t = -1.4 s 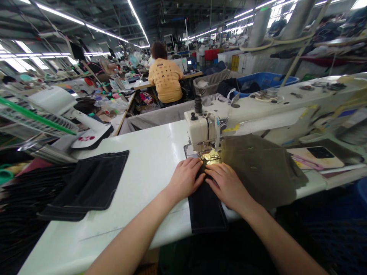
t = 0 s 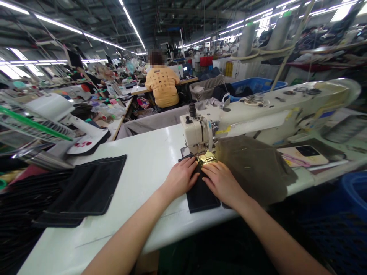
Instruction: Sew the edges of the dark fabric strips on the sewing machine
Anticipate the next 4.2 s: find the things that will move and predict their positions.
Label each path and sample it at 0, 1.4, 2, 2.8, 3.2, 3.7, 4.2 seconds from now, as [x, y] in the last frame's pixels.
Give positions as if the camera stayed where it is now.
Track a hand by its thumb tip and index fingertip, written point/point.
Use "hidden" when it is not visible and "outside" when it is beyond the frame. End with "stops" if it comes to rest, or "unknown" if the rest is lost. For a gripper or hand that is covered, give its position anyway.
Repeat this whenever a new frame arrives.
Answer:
dark fabric strip with white stitching: [199, 183] [188, 190] [183, 184] [100, 189] [103, 185] stops
dark fabric piece with olive backing: [254, 167] [254, 167] [254, 167] [254, 167] [252, 168] [252, 165] [208, 190]
left hand: [198, 174]/[199, 164] [178, 187]/[172, 194] [173, 182]/[167, 189] [103, 173]/[96, 162] [183, 180]/[187, 172] [234, 191]/[247, 187] [175, 221]/[194, 210]
right hand: [204, 178]/[200, 171] [212, 185]/[207, 181] [213, 186]/[208, 181] [212, 189]/[208, 185] [231, 202]/[237, 199] [245, 190]/[243, 191] [232, 226]/[212, 202]

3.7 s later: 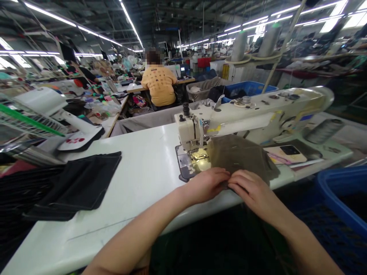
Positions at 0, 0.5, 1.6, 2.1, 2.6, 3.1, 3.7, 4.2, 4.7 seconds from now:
dark fabric piece with olive backing: [240, 162] [199, 185] [177, 186] [178, 184] [177, 185] [180, 190] [182, 189] [180, 162] [182, 160]
left hand: [222, 185]/[234, 181] [166, 213]/[184, 202] [158, 183]/[155, 187] [160, 182]/[156, 187] [160, 181]/[156, 188] [153, 189]/[149, 194] [155, 190]/[160, 187] [184, 154]/[184, 149] [186, 154]/[187, 146]
right hand: [232, 183]/[230, 185] [219, 217]/[201, 195] [199, 182]/[195, 179] [201, 180]/[196, 179] [200, 180]/[197, 180] [197, 184]/[198, 179] [198, 184]/[197, 179] [196, 182]/[192, 176] [195, 180]/[192, 174]

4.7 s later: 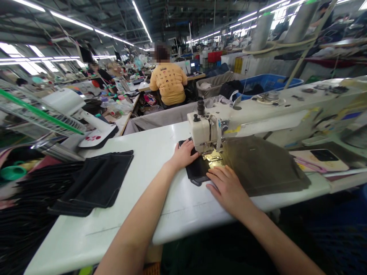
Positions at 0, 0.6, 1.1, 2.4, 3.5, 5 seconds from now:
dark fabric piece with olive backing: [194, 160] [193, 159] [193, 157] [183, 151] [184, 179] [178, 161]
left hand: [198, 154]/[199, 145] [197, 153]/[198, 144] [204, 179]/[210, 175] [195, 163]/[197, 164] [205, 189]/[211, 182] [199, 166]/[204, 162]
right hand: [208, 183]/[205, 176] [207, 182]/[205, 175] [209, 183]/[205, 174] [211, 176]/[206, 169] [215, 185]/[207, 180] [209, 177]/[204, 172]

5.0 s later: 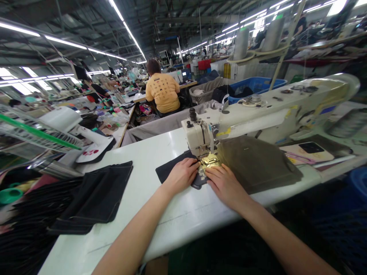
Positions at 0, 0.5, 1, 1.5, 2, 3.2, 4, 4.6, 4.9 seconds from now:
dark fabric piece with olive backing: [177, 167] [174, 178] [191, 184] [192, 185] [184, 181] [183, 178] [178, 163] [202, 198] [208, 200]
left hand: [198, 170]/[202, 165] [198, 183]/[198, 173] [171, 181]/[171, 182] [182, 183]/[183, 183] [203, 179]/[207, 171] [204, 190]/[211, 183] [197, 169]/[202, 165] [205, 180]/[207, 174] [207, 182]/[206, 175]
right hand: [209, 180]/[203, 175] [214, 182]/[208, 177] [226, 177]/[215, 171] [223, 186]/[210, 187] [219, 184]/[207, 183] [219, 184]/[204, 181] [213, 177]/[203, 174] [216, 181]/[206, 176] [217, 182]/[207, 178]

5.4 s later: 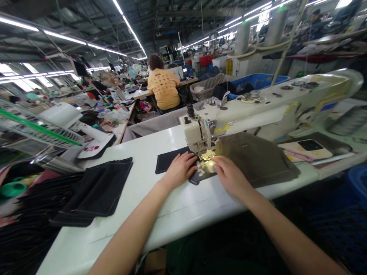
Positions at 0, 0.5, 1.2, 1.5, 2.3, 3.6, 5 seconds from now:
dark fabric piece with olive backing: [175, 160] [174, 159] [195, 192] [206, 195] [199, 181] [189, 191] [170, 177]
left hand: [196, 168]/[197, 159] [196, 167]/[198, 159] [202, 176]/[200, 168] [204, 179]/[202, 171] [204, 185]/[206, 178] [190, 189]/[189, 180] [166, 172]/[158, 178]
right hand: [216, 165]/[208, 161] [214, 142]/[214, 148] [215, 163]/[213, 164] [212, 189]/[209, 185] [209, 181]/[205, 178] [215, 176]/[210, 174] [217, 178]/[213, 176]

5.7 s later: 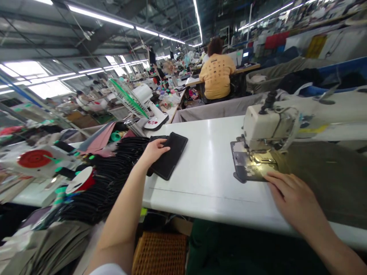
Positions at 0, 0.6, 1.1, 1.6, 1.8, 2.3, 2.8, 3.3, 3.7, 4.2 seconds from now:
dark fabric piece with olive backing: [330, 182] [342, 185] [313, 189] [258, 198] [238, 195] [244, 184] [238, 176] [237, 174] [231, 171] [231, 172]
left hand: [170, 149]/[168, 142] [255, 185]/[263, 177] [334, 207]/[346, 201] [226, 223]/[234, 214] [216, 209]/[223, 203] [222, 193]/[233, 194] [217, 168]/[216, 175] [215, 161]/[208, 171] [213, 161]/[209, 166] [213, 161]/[208, 165]
right hand: [269, 184]/[262, 179] [298, 201]/[305, 205] unknown

